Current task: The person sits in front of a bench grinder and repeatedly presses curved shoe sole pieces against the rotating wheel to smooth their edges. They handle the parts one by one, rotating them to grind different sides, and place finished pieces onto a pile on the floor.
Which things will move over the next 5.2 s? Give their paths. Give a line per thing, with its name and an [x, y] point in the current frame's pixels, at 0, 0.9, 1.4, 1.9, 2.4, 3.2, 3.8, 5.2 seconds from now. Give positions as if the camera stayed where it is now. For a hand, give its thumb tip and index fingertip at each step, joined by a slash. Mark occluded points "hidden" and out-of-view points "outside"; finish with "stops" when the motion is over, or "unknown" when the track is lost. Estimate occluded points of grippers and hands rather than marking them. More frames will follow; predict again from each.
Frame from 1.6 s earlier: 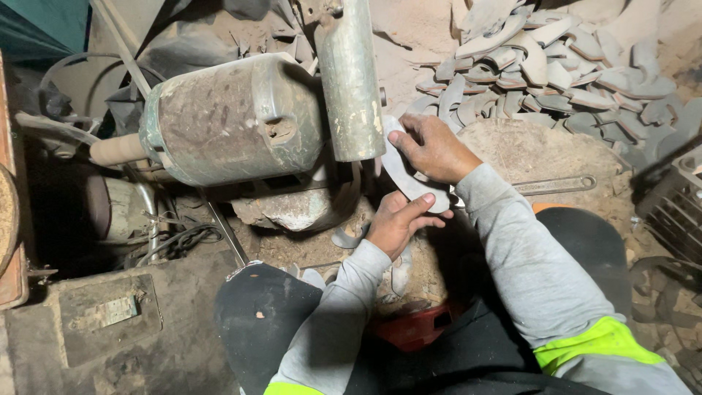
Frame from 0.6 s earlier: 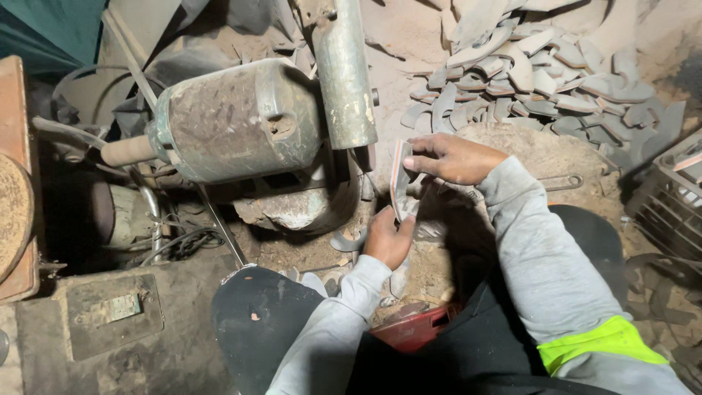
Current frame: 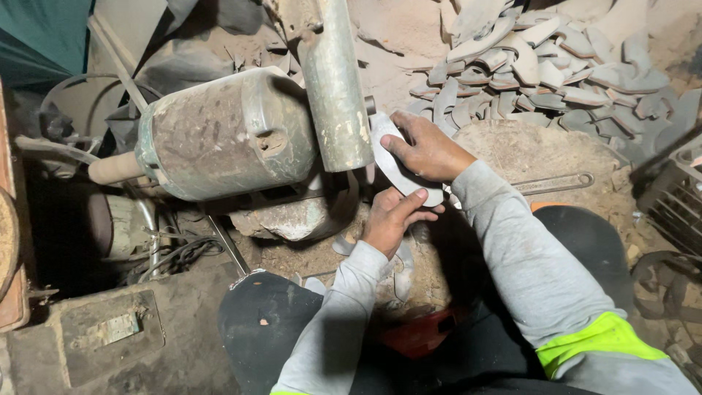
curved grey sole piece with orange-striped edge: [395, 171] [402, 195] [402, 201] [415, 171] [412, 164] [427, 184] [406, 197] [431, 136]
left hand: [421, 192]/[434, 190] [414, 231]/[411, 225] [405, 212]/[409, 213] [447, 211]/[454, 217] [442, 200]/[453, 209] [444, 211]/[446, 214] [449, 214]/[450, 207] [456, 156]/[467, 146]
right hand: [384, 140]/[390, 126] [406, 188]/[404, 165] [413, 202]/[406, 183] [402, 156]/[406, 153] [396, 143]/[401, 135] [400, 161]/[411, 161] [405, 184]/[418, 175] [396, 148]/[413, 143]

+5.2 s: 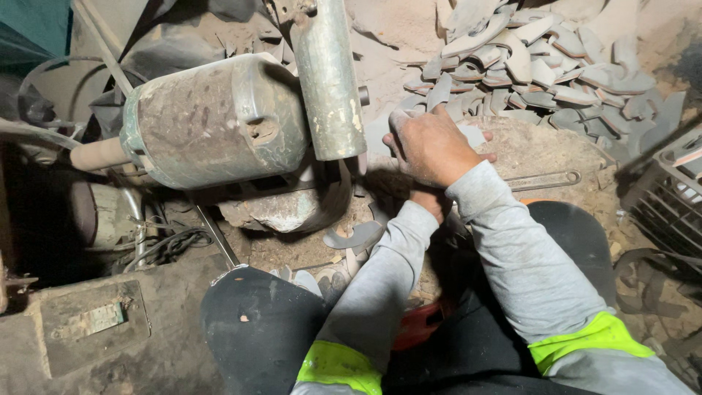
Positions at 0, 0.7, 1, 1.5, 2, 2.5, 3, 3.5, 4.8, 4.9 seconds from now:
curved grey sole piece with orange-striped edge: [422, 129] [379, 140] [378, 133] [375, 124] [413, 191] [394, 166] [379, 150] [376, 130] [401, 185] [404, 186]
left hand: [447, 150]/[458, 140] [404, 182]/[396, 195] [399, 174]/[401, 185] [393, 165]/[394, 172] [466, 200]/[466, 200] [398, 206]/[395, 199] [415, 192]/[424, 190] [401, 179]/[407, 180] [384, 229]/[393, 218] [374, 223]/[379, 206]
right hand: [388, 140]/[404, 136] [380, 139]/[391, 131] [379, 131]/[389, 125] [377, 123]/[388, 117] [412, 187]/[414, 190] [405, 154]/[407, 164] [378, 142]/[394, 143] [372, 130]/[390, 131] [431, 176]/[420, 168] [432, 183]/[416, 175]

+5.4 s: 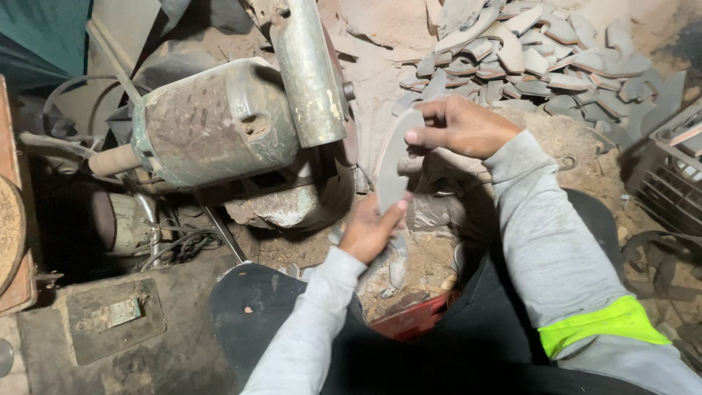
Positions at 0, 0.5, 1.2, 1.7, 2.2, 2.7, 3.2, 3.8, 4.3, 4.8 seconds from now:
curved grey sole piece with orange-striped edge: [393, 162] [384, 162] [398, 151] [383, 149] [372, 144] [371, 127] [397, 166] [373, 147] [364, 133] [362, 133]
left hand: [403, 203]/[407, 199] [438, 178]/[446, 180] [471, 170]/[472, 168] [443, 189]/[444, 183] [411, 174]/[415, 183] [404, 163]/[413, 165] [406, 222]/[403, 205] [387, 193]/[375, 176] [372, 172]/[373, 170] [370, 172]/[372, 171]
right hand: [408, 140]/[401, 137] [377, 137]/[379, 125] [380, 135]/[371, 115] [372, 123]/[374, 106] [372, 108]/[380, 97] [372, 93]/[377, 87] [410, 136]/[390, 132] [379, 154]/[381, 137] [367, 150]/[370, 128] [364, 149]/[368, 128]

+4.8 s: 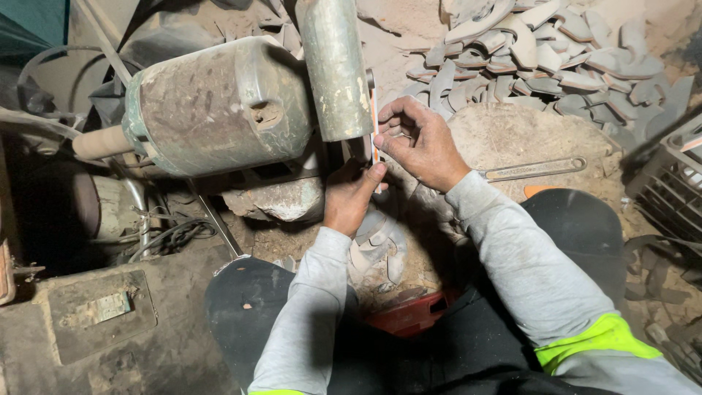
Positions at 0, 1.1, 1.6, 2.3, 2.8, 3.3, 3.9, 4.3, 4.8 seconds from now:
curved grey sole piece with orange-striped edge: [374, 125] [378, 146] [376, 127] [374, 128] [381, 177] [375, 150] [381, 153] [400, 168] [411, 163]
left hand: [379, 167]/[380, 165] [390, 193]/[379, 169] [382, 172]/[379, 169] [380, 174]/[377, 171] [396, 218]/[381, 188] [387, 190]/[377, 164] [391, 199]/[373, 168] [386, 207]/[367, 174] [406, 208]/[411, 184]
right hand: [377, 142]/[382, 120] [388, 162]/[389, 141] [380, 138]/[384, 120] [378, 137]/[382, 119] [391, 195]/[389, 174] [385, 164]/[386, 140] [387, 174]/[387, 149] [414, 178]/[394, 149] [417, 159]/[413, 133]

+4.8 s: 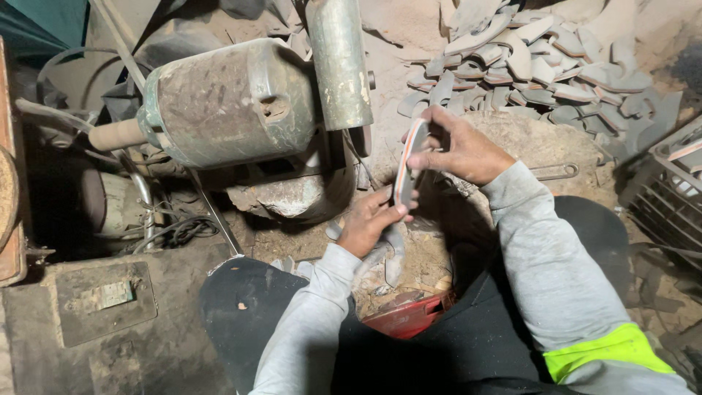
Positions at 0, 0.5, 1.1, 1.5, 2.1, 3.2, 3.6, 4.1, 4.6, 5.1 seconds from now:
curved grey sole piece with orange-striped edge: [409, 162] [389, 134] [378, 151] [383, 138] [378, 156] [378, 162] [385, 169] [379, 167] [390, 159] [378, 159]
left hand: [404, 206]/[408, 184] [394, 183]/[386, 157] [384, 186]/[381, 164] [384, 183]/[386, 170] [382, 192]/[382, 168] [384, 199]/[383, 177] [389, 206]/[374, 181] [386, 202]/[392, 186] [392, 202]/[377, 173] [382, 189]/[384, 168]
right hand: [414, 158]/[411, 134] [391, 153]/[395, 129] [380, 155]/[384, 141] [383, 150]/[388, 132] [381, 160]/[383, 144] [382, 168]/[385, 156] [391, 177]/[389, 163] [383, 171]/[389, 163] [395, 168]/[396, 156] [380, 154]/[385, 141]

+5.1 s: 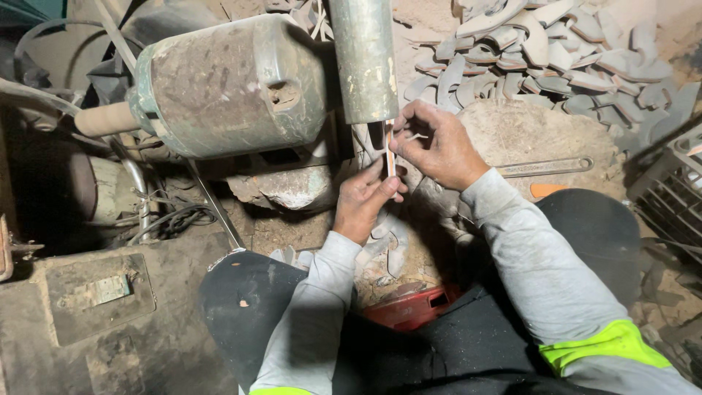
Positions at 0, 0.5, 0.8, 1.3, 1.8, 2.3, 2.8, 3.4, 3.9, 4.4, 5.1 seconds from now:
curved grey sole piece with orange-striped edge: [391, 149] [387, 181] [384, 211] [387, 235] [274, 264] [213, 314] hidden hidden hidden hidden hidden
curved grey sole piece: hidden hidden hidden hidden [359, 224] [359, 224] [353, 223] [372, 208] [414, 175] [404, 155] [401, 142]
left hand: [394, 181]/[395, 159] [378, 218]/[359, 192] [348, 232]/[346, 204] [344, 240]/[344, 232] [263, 296]/[230, 274] [216, 340]/[234, 328] [218, 352]/[200, 337] [375, 232]/[358, 211] [428, 197]/[422, 189] [426, 170]/[438, 174] [421, 158]/[435, 163]
right hand: [394, 144]/[400, 130] [409, 206]/[401, 185] [408, 245]/[401, 227] [414, 222]/[395, 207] [419, 229]/[421, 210] [400, 243]/[395, 227] [364, 225]/[352, 208] [381, 201]/[377, 184] [419, 147]/[434, 145] [400, 120]/[405, 119] [396, 106]/[402, 108]

